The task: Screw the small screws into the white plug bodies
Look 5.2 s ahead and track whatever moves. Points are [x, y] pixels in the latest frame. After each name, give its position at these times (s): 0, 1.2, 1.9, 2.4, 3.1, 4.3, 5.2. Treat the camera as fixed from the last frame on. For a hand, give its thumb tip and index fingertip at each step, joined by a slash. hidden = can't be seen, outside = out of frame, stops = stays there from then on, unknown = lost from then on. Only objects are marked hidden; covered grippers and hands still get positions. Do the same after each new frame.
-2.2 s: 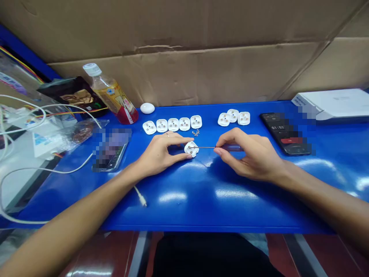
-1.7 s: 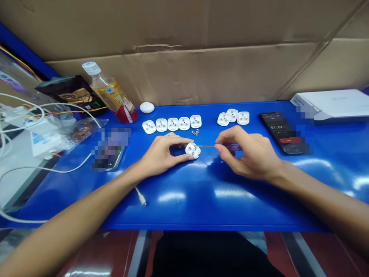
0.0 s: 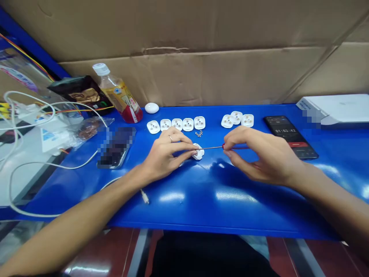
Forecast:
left hand: [197, 152]/[199, 150] [200, 157]/[199, 146] stops
right hand: [229, 151]/[224, 153] [225, 152]/[220, 152] [223, 150]/[221, 142] [218, 142]/[217, 137] [222, 146]/[219, 141] [219, 144]/[220, 138] [216, 145]/[219, 140]

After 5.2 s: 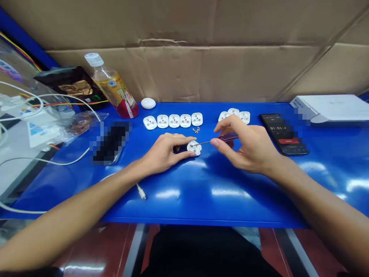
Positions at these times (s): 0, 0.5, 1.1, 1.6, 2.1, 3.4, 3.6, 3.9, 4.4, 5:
red-handled screwdriver: [218, 140] [218, 141] [218, 137] [217, 139] [221, 134] [214, 129] [213, 130] [214, 131] [215, 132] [217, 134]
small metal screw: hidden hidden hidden hidden hidden [189, 126] [187, 127] [185, 129] [187, 131] [190, 135]
left hand: [197, 154]/[200, 140] [198, 154]/[200, 142] [197, 154]/[199, 142] [197, 153]/[199, 142] [197, 153]/[197, 141] [186, 134]/[185, 126] [189, 134]/[188, 129] [188, 130]/[186, 128] [189, 133]/[190, 131] [187, 137]/[194, 135]
right hand: [214, 141]/[216, 135] [210, 139]/[220, 144] [207, 135]/[220, 144] [212, 141]/[217, 141] [215, 123]/[225, 130] [214, 127]/[212, 128] [215, 129]/[213, 132] [216, 130]/[215, 133] [219, 131]/[216, 135] [217, 139]/[218, 134]

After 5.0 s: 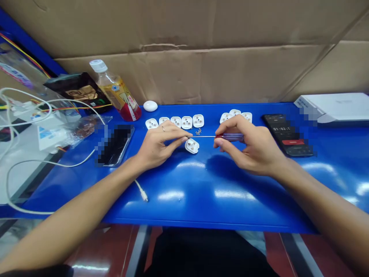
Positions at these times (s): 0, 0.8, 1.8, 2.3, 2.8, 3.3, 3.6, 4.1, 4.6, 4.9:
red-handled screwdriver: [218, 136] [218, 146] [216, 148] stops
small metal screw: [191, 137] [193, 149] stops
left hand: [188, 139]/[194, 137] [195, 154]/[196, 139] stops
right hand: [218, 141]/[218, 137] [222, 151]/[221, 152] [222, 153]/[220, 156] stops

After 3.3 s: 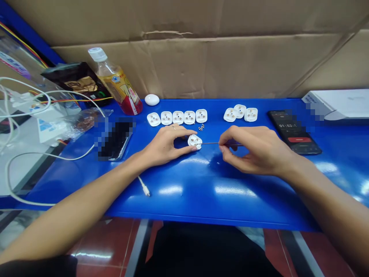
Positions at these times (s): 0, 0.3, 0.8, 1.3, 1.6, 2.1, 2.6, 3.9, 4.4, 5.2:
left hand: [198, 149]/[199, 135] [198, 149]/[198, 135] [198, 149]/[198, 135] [198, 149]/[198, 135] [198, 149]/[198, 135] [198, 149]/[199, 135] [199, 149]/[199, 135] [198, 149]/[199, 134] [198, 149]/[201, 129] [194, 142]/[197, 139]
right hand: [227, 149]/[224, 151] [226, 148]/[223, 150] [226, 147]/[224, 150] [226, 148]/[222, 150] [226, 148]/[222, 151] [227, 149]/[224, 151] [226, 148]/[223, 151] [227, 150]/[223, 148] [230, 149]/[228, 149] [227, 145]/[224, 140]

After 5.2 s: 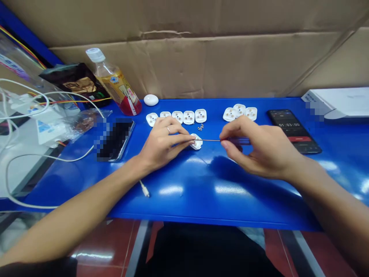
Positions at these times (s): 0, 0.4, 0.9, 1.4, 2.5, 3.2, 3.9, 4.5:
red-handled screwdriver: [222, 140] [222, 139] [223, 139] [225, 139] [224, 141] [221, 146] stops
left hand: [194, 142]/[196, 140] [195, 142]/[201, 140] [199, 149]/[201, 135] [198, 141]/[199, 140] [198, 154]/[202, 132] [198, 151]/[200, 134] stops
right hand: [227, 145]/[223, 140] [225, 145]/[224, 141] [227, 145]/[224, 143] [229, 145]/[229, 143] [229, 145]/[227, 144] [226, 150]/[223, 150] [226, 152]/[223, 154] [227, 155]/[223, 158]

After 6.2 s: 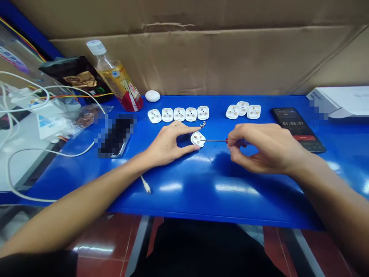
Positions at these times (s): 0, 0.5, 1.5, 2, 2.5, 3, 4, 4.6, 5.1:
red-handled screwdriver: [227, 141] [225, 143] [224, 143] [223, 140] [224, 136] stops
right hand: [235, 146]/[230, 149] [233, 148]/[228, 151] [228, 147]/[225, 147] [224, 138]/[223, 132] [224, 137]/[223, 132] [225, 137]/[223, 130] [226, 142]/[222, 133] [223, 132]/[227, 133] [221, 137]/[219, 128]

